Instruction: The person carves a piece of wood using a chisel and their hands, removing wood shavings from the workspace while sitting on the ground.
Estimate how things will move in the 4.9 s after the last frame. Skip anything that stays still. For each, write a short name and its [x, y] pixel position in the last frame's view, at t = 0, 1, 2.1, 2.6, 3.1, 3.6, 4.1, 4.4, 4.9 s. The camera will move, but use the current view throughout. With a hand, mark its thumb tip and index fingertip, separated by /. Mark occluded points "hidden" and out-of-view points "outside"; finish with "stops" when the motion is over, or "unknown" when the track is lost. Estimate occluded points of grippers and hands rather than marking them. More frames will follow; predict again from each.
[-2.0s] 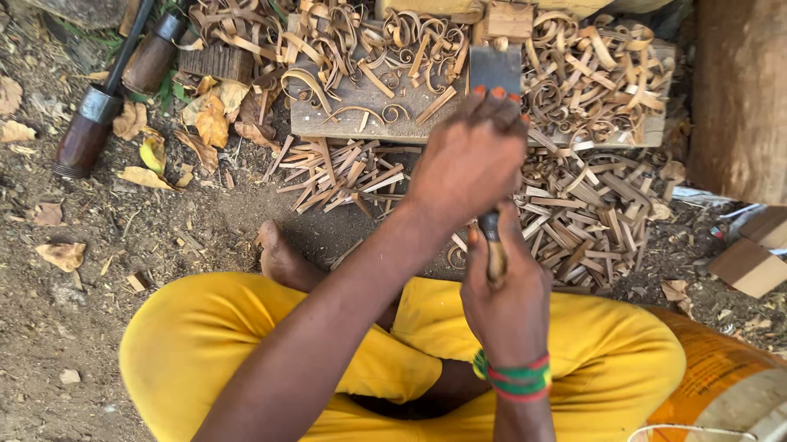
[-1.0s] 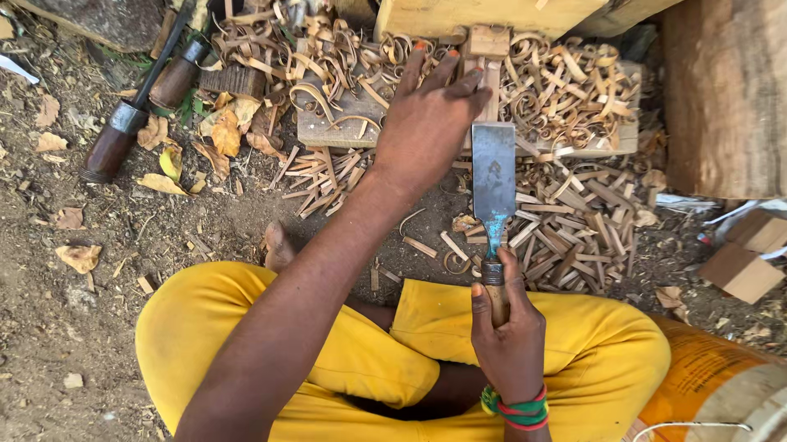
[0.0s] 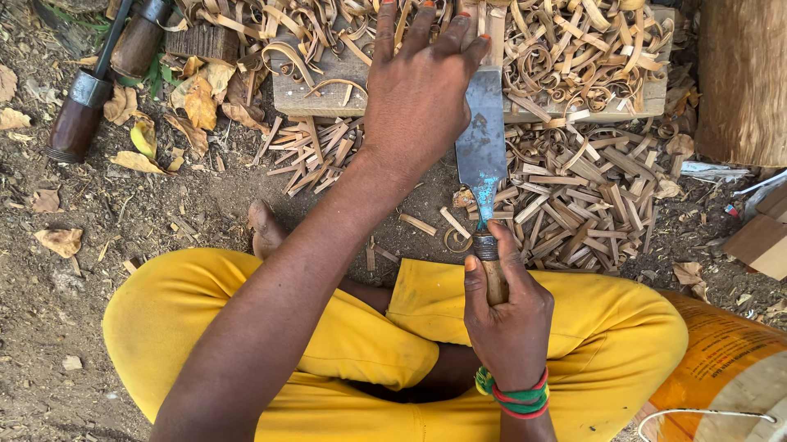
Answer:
wide flat chisel with wooden handle: [484, 184] [499, 181] [482, 124] [518, 192] [500, 192] [500, 193] [489, 184] stops
left hand: [443, 78]/[482, 44] [451, 85]/[483, 41] [481, 116]/[496, 90] [455, 67]/[492, 38] [461, 72]/[464, 60] [447, 68]/[468, 37] [435, 71]/[469, 40] [442, 72]/[469, 41] [464, 104]/[483, 70]
right hand: [470, 258]/[492, 225] [492, 254]/[506, 224] [464, 199]/[485, 157] [499, 262]/[522, 230] [483, 258]/[505, 228] [482, 260]/[505, 228] [473, 255]/[497, 221] [475, 258]/[498, 220] [474, 253]/[491, 212]

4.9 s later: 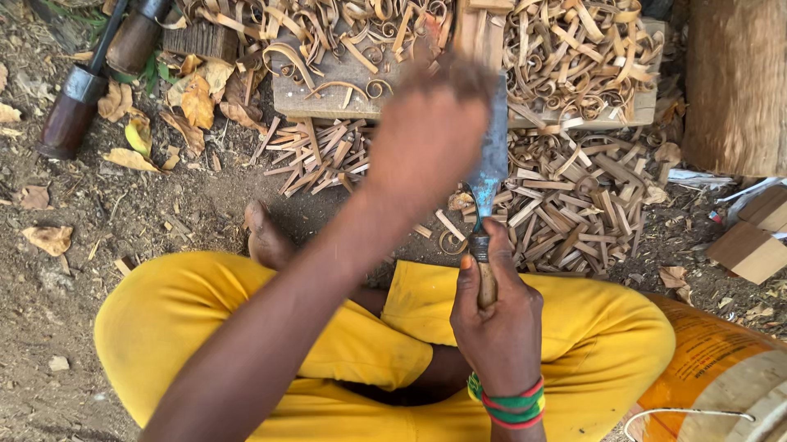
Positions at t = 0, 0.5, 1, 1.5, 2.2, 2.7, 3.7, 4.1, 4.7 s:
wide flat chisel with wooden handle: [486, 184] [479, 151] [515, 153] [499, 194] [498, 194] [499, 195] [495, 189] [492, 169] [510, 161]
left hand: [461, 106]/[480, 73] [485, 122]/[479, 118] [443, 86]/[469, 49] [451, 77]/[470, 58] [442, 81]/[473, 54] [455, 80]/[473, 50] [446, 75]/[478, 48] [479, 129]/[475, 120] [452, 84]/[476, 39]
right hand: [468, 255]/[486, 215] [460, 225]/[476, 181] [481, 230]/[504, 190] [476, 260]/[501, 225] [474, 262]/[499, 227] [475, 264]/[498, 230] [481, 260]/[498, 223] [477, 245]/[493, 203] [478, 235]/[497, 201]

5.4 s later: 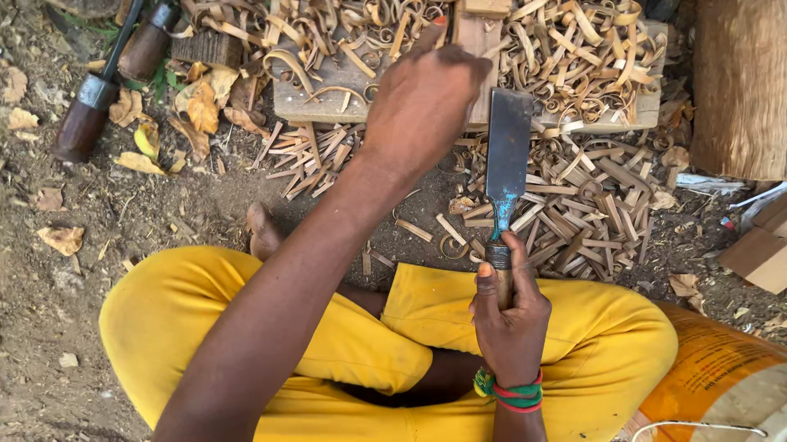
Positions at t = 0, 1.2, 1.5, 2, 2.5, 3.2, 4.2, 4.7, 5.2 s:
wide flat chisel with wooden handle: [504, 196] [501, 200] [506, 200] [493, 191] [493, 189] [478, 141] [504, 198] stops
left hand: [453, 84]/[470, 75] [470, 83]/[464, 53] [456, 84]/[464, 47] [442, 82]/[468, 44] [451, 81]/[477, 42] [476, 115]/[479, 85] [460, 83]/[474, 65] stops
right hand: [481, 268]/[503, 233] [478, 269]/[499, 235] [482, 270]/[507, 235] [475, 263]/[499, 231] [476, 264]/[494, 222] [458, 216]/[476, 172] [482, 267]/[507, 233] [476, 272]/[507, 238] [477, 272]/[508, 238]

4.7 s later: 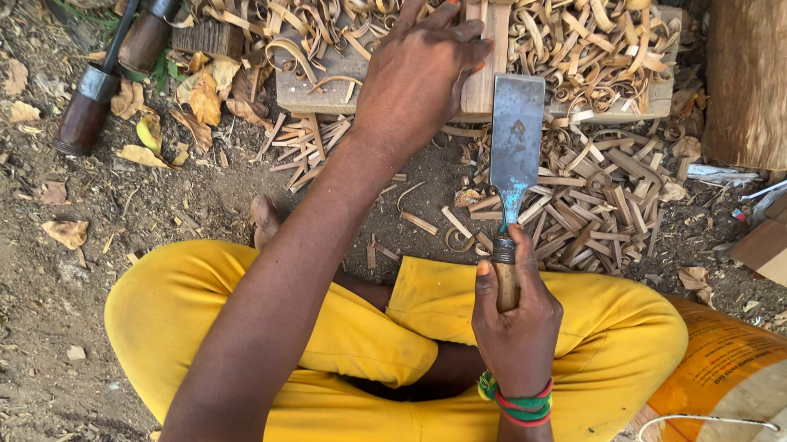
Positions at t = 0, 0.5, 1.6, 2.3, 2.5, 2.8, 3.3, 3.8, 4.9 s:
wide flat chisel with wooden handle: [513, 192] [513, 191] [494, 181] [499, 179] [498, 183] [499, 187] [501, 186] [500, 186] [488, 130]
left hand: [464, 71]/[483, 51] [463, 67]/[485, 50] [447, 74]/[486, 41] [455, 78]/[493, 46] [457, 87]/[492, 49] [458, 92]/[491, 49] [457, 88]/[490, 49] [459, 90]/[491, 52] [487, 103]/[491, 86]
right hand: [482, 262]/[515, 227] [484, 262]/[516, 228] [477, 257]/[501, 221] [484, 247]/[502, 211] [482, 253]/[501, 220] [483, 259]/[505, 224] [484, 260]/[505, 224] [486, 258]/[505, 224] [471, 201]/[487, 160]

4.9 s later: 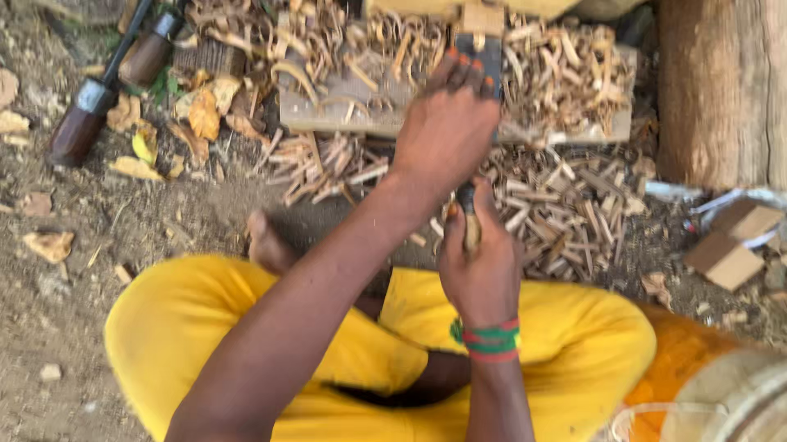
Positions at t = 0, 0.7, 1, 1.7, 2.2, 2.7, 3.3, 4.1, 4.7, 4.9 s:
wide flat chisel with wooden handle: [472, 145] [493, 210] [487, 209] [484, 209] [486, 209] [486, 202] [486, 198] [484, 190] [505, 166] [538, 214]
left hand: [470, 121]/[473, 106] [440, 106]/[473, 87] [451, 98]/[468, 90] [444, 98]/[465, 78] [460, 97]/[463, 84] [451, 107]/[470, 81] [438, 103]/[468, 78] [478, 155]/[475, 137] [451, 107]/[482, 72] [450, 105]/[478, 81]
right hand: [459, 209]/[473, 173] [475, 272]/[494, 242] [469, 268]/[487, 240] [465, 268]/[483, 238] [466, 270]/[486, 240] [470, 269]/[491, 237] [472, 264]/[491, 232] [471, 257]/[485, 219] [482, 244]/[500, 202] [510, 275]/[527, 245]

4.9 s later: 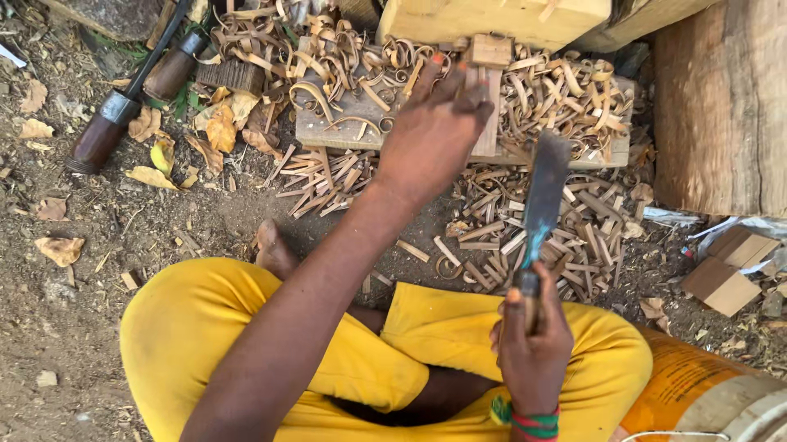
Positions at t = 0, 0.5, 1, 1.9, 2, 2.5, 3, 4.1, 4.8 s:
wide flat chisel with wooden handle: [537, 231] [499, 234] [493, 225] [488, 221] [486, 221] [486, 220] [486, 218] [514, 192] [490, 225]
left hand: [453, 123]/[481, 101] [446, 133]/[478, 110] [450, 125]/[488, 66] [450, 129]/[478, 73] [451, 127]/[480, 72] [449, 120]/[478, 74] [446, 124]/[475, 76] [453, 108]/[481, 76] [444, 125]/[479, 102]
right hand: [510, 292]/[527, 262] [484, 297]/[504, 266] [475, 288]/[496, 251] [474, 284]/[491, 251] [472, 284]/[489, 251] [473, 285]/[492, 254] [473, 284]/[489, 247] [489, 265]/[507, 230] [479, 289]/[495, 258]

